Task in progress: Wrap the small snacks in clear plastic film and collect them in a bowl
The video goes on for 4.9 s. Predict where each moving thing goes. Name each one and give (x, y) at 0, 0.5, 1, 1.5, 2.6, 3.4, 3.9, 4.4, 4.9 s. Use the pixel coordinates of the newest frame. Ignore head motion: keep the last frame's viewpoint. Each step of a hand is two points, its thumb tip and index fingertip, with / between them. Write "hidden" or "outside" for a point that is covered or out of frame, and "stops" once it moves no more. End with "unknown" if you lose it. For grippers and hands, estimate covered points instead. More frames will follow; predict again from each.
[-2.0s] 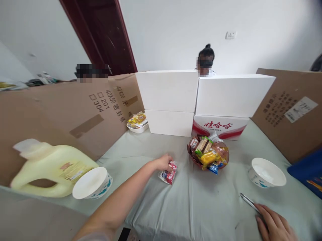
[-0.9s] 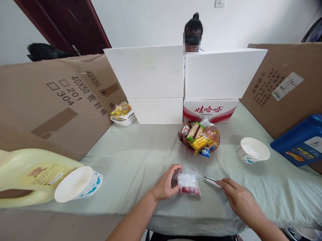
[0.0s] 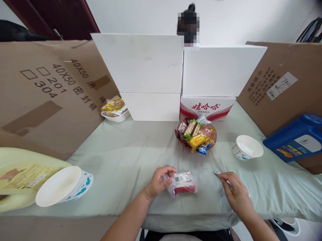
red and white snack packet: (184, 183) (184, 184) (184, 181) (173, 122) (199, 127) stops
clear plastic film: (182, 183) (181, 199) (184, 201) (175, 186) (189, 193) (189, 191) (187, 187) (184, 184) (184, 182)
white utility knife: (228, 183) (235, 186) stops
left hand: (172, 181)/(176, 174) (178, 228)/(184, 230) (181, 189)/(185, 173) (177, 126)/(174, 117) (182, 230)/(185, 203) (166, 183)/(163, 188) (168, 183)/(164, 183) (157, 172)/(157, 173) (156, 174)/(155, 171)
right hand: (222, 179)/(218, 177) (195, 204)/(190, 206) (192, 206)/(193, 173) (192, 206)/(192, 174) (203, 183)/(205, 170) (211, 223)/(208, 196) (210, 197)/(204, 194) (209, 181)/(209, 177) (212, 177)/(212, 168)

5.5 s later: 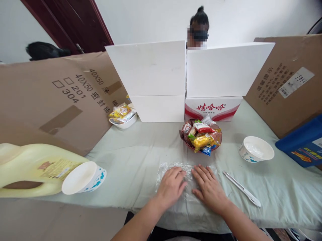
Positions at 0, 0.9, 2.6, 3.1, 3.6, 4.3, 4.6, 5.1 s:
clear plastic film: (188, 181) (192, 189) (210, 199) (208, 190) (208, 189) (208, 188) (210, 189) (210, 187)
left hand: (184, 180)/(185, 172) (156, 198)/(163, 199) (206, 236)/(216, 224) (204, 226)/(212, 205) (200, 209)/(205, 198) (205, 182)/(210, 180) (208, 190)/(212, 180) (210, 201)/(214, 180)
right hand: (195, 186)/(193, 171) (223, 215)/(217, 208) unknown

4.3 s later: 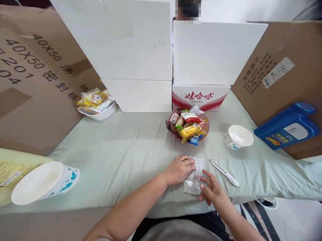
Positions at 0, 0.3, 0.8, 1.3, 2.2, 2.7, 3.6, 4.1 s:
clear plastic film: (194, 176) (196, 177) (196, 175) (198, 184) (198, 168) (195, 194) hidden hidden
white paper bowl with blue print: (238, 137) (238, 137) (238, 137) (238, 137) (238, 137) (238, 137) (244, 121) (240, 90)
left hand: (192, 171)/(196, 169) (194, 178)/(198, 168) (195, 187)/(200, 168) (194, 182)/(195, 174) (191, 171)/(194, 167) (188, 169)/(194, 166) (185, 168)/(190, 165) (187, 167)/(189, 165)
right hand: (201, 182)/(202, 172) (199, 197)/(202, 181) (200, 202)/(195, 186) (205, 202)/(195, 193) (202, 163)/(199, 158) (198, 197)/(193, 185) (243, 127)/(238, 127) (209, 133)/(206, 126)

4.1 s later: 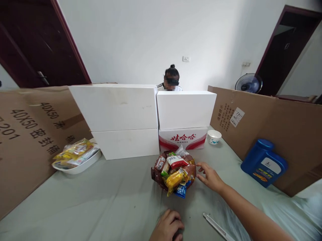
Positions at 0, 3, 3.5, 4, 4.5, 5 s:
white square dish: (78, 163) (78, 163) (78, 163) (97, 236) outside (111, 188)
bunch of yellow and white snack packets: (76, 153) (76, 153) (76, 153) (99, 218) (92, 225) (78, 218)
white paper bowl with blue print: hidden (96, 147) (65, 184) (62, 186) stops
left hand: (179, 235)/(182, 230) (100, 154)/(99, 152) (57, 191)/(53, 190) (88, 217)/(90, 205) (65, 236)/(88, 211) (62, 224)/(61, 211)

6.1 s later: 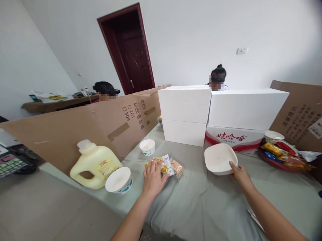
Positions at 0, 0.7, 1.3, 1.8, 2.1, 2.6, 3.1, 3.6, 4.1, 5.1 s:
white utility knife: (257, 221) (269, 227) (225, 205) (232, 206) (233, 210) (238, 209) (249, 208) (275, 211) stops
white square dish: (220, 159) (225, 166) stops
white paper bowl with blue print: (147, 147) (147, 147) (147, 147) (181, 133) (266, 184) (254, 170) stops
yellow snack packet: hidden (196, 187) (211, 210) (208, 206) (209, 208) (209, 206) (211, 209) (212, 207) (214, 204) (214, 237)
clear plastic film: hidden (202, 185) (213, 205) (214, 203) (215, 206) (216, 204) (215, 203) (213, 202) (216, 199) (209, 217)
left hand: (165, 173)/(163, 160) (195, 177)/(194, 181) (175, 161)/(175, 156) (181, 141)/(181, 140) (257, 185)/(260, 186) (230, 173)/(236, 173) (208, 210)/(207, 191) (200, 194)/(197, 197) (208, 202)/(212, 199) (218, 238)/(220, 223)
right hand: (230, 160)/(231, 160) (267, 239)/(260, 227) (231, 219)/(218, 209) (231, 223)/(220, 210) (230, 224)/(219, 211) (231, 223)/(221, 210) (258, 226)/(242, 213) (229, 203)/(225, 195) (236, 209)/(228, 202) (225, 217)/(219, 201)

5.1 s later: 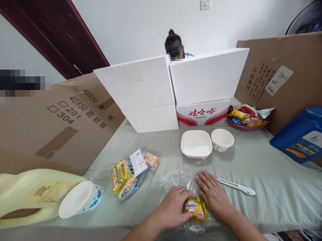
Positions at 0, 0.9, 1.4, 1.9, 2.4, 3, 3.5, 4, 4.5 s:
yellow snack packet: (194, 209) (190, 143) stops
clear plastic film: (185, 197) (189, 203) (183, 197) (197, 200) (195, 206) (184, 197) (183, 195) (187, 196) (192, 199)
left hand: (193, 215)/(195, 200) (181, 186)/(179, 170) (170, 175)/(170, 165) (184, 182)/(184, 168) (160, 230)/(174, 226) (157, 191)/(158, 198) (180, 200)/(183, 193) (199, 216)/(201, 190) (185, 193)/(188, 181)
right hand: (201, 190)/(195, 179) (206, 208)/(201, 194) (197, 185)/(195, 172) (206, 176)/(210, 164) (231, 240)/(217, 217) (212, 208)/(207, 197) (210, 188)/(209, 177) (213, 172)/(214, 168) (208, 175)/(207, 173)

